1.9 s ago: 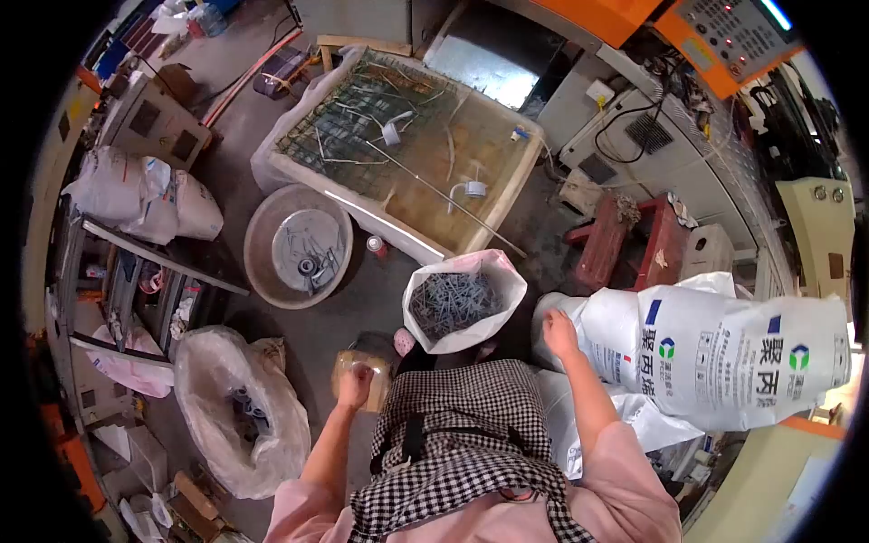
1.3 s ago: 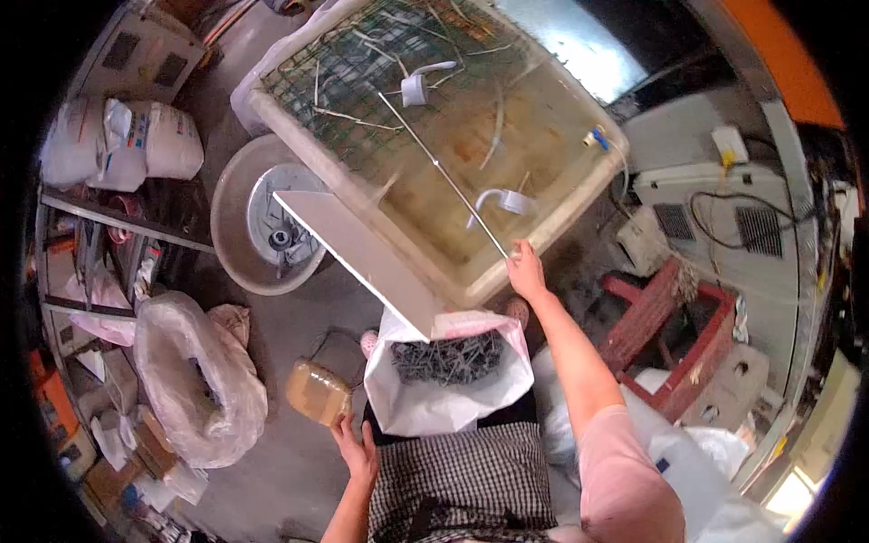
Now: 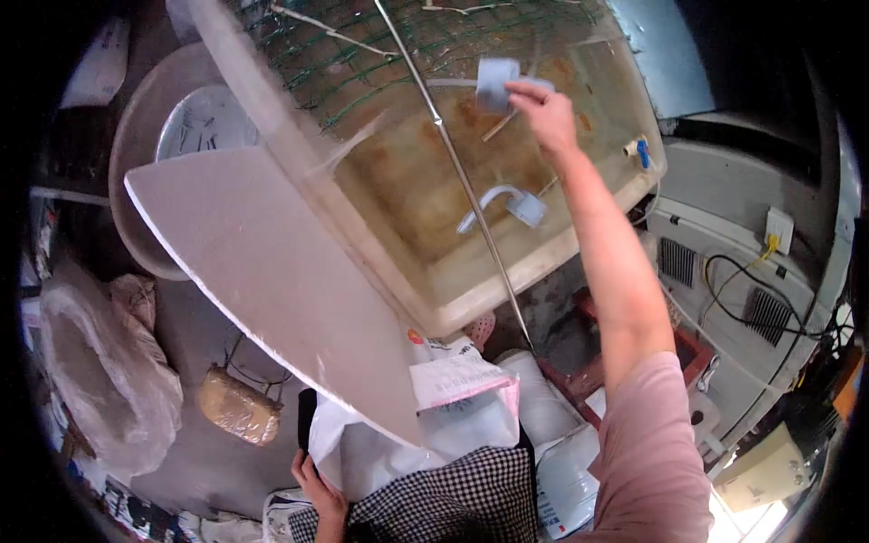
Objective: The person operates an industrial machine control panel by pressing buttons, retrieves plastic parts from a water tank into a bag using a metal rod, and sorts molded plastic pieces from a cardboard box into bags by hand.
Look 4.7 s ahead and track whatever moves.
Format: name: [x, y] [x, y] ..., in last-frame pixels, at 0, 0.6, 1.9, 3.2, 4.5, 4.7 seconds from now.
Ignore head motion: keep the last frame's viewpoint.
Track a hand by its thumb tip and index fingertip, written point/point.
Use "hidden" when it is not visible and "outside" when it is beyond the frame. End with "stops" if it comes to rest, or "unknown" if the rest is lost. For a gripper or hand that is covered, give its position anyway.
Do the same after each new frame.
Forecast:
long metal rod: [458, 166] [458, 167] [591, 242] [632, 405] [605, 302] [586, 225]
grey molded plastic part with curved stem: [498, 84] [516, 141] [506, 55] hidden hidden hidden
grey molded plastic part with curved stem: [524, 208] [524, 208] [524, 208] [565, 226] [480, 72] [470, 70]
left hand: [320, 468]/[310, 456] [330, 500]/[318, 490] [332, 529]/[313, 520] [342, 542]/[324, 535] [331, 540]/[314, 533] [336, 536]/[320, 530]
right hand: [511, 103]/[510, 87] [526, 342]/[532, 336] [624, 362]/[622, 345] [646, 491]/[647, 475] [626, 415]/[624, 397] [610, 336]/[602, 319]

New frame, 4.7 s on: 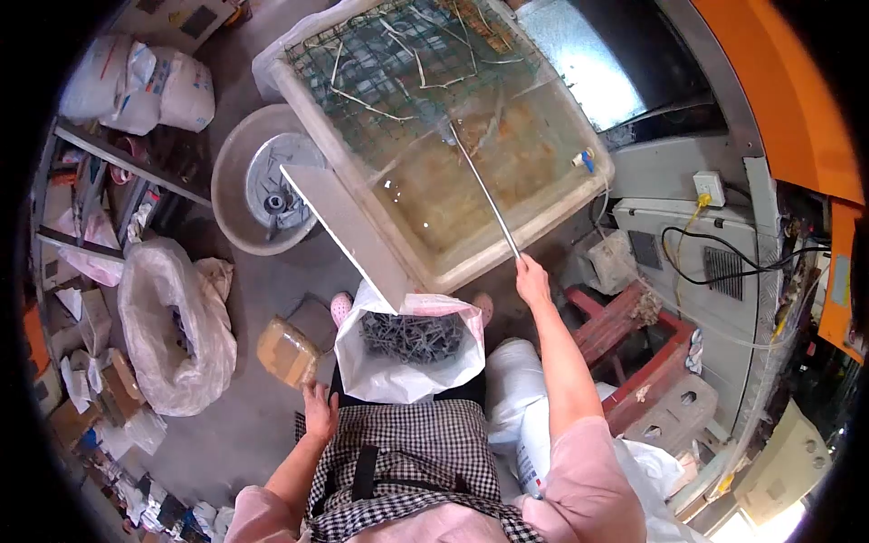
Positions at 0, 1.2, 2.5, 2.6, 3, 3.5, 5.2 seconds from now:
long metal rod: [486, 193] [452, 185] [455, 171] [98, 383] [98, 383] [98, 383] hidden
left hand: [334, 397]/[324, 385] [327, 401]/[316, 390] [311, 417]/[300, 411] [302, 419]/[293, 414] [258, 400]/[255, 397] [256, 433]/[258, 431] [191, 477]/[193, 475]
right hand: [520, 260]/[518, 253] [480, 242]/[482, 238] [509, 287]/[512, 273] [510, 297]/[514, 282] [483, 351]/[490, 338] [371, 380]/[365, 375] [242, 416]/[245, 415]

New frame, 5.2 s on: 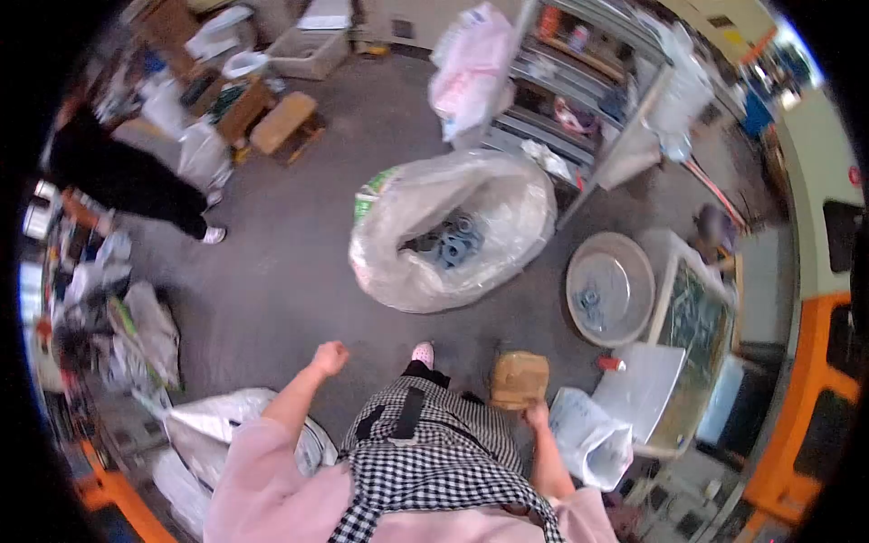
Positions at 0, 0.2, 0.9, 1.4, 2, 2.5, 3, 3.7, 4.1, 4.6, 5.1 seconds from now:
large sack with clear plastic liner: [452, 231] [452, 231] [457, 231] [427, 176] [446, 198] [449, 207] stops
left hand: [347, 355]/[343, 353] [356, 291]/[353, 290] [392, 218]/[377, 202] [311, 155]/[303, 166] [362, 170]/[342, 165] [336, 286]/[327, 288] [313, 313]/[314, 315] [315, 309]/[319, 314] [318, 308]/[322, 312] stops
right hand: [526, 403]/[522, 403] [516, 355]/[521, 351] [515, 246]/[520, 257] [505, 180]/[513, 177] [532, 229]/[549, 226] [518, 257]/[520, 254] [490, 270]/[489, 272] [500, 284]/[502, 288] [502, 288]/[501, 290] [504, 297]/[506, 298] [508, 290]/[509, 292]

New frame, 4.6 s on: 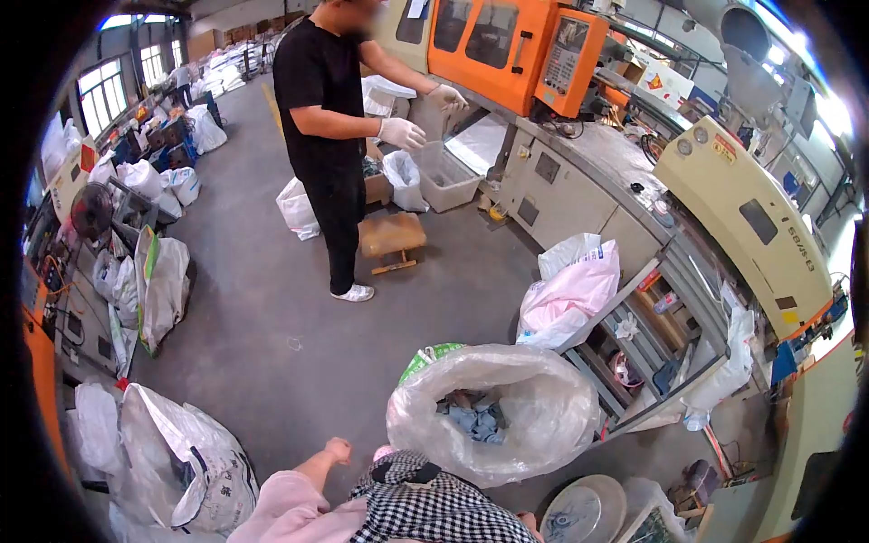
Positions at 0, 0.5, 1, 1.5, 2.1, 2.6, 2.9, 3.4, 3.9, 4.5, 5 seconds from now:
left hand: [349, 453]/[350, 454] [352, 453]/[354, 455] [331, 443]/[332, 446] [342, 404]/[339, 396] [433, 536]/[472, 486] [359, 463]/[366, 437] [300, 487]/[291, 484] [326, 448]/[324, 448] [319, 454]/[319, 455] [322, 460]/[323, 462] [315, 472]/[316, 473]
right hand: [509, 518]/[509, 518] [511, 510]/[510, 511] [487, 516]/[484, 519] [454, 542]/[456, 538] [443, 521]/[437, 506] [440, 539]/[441, 529] outside outside outside outside outside

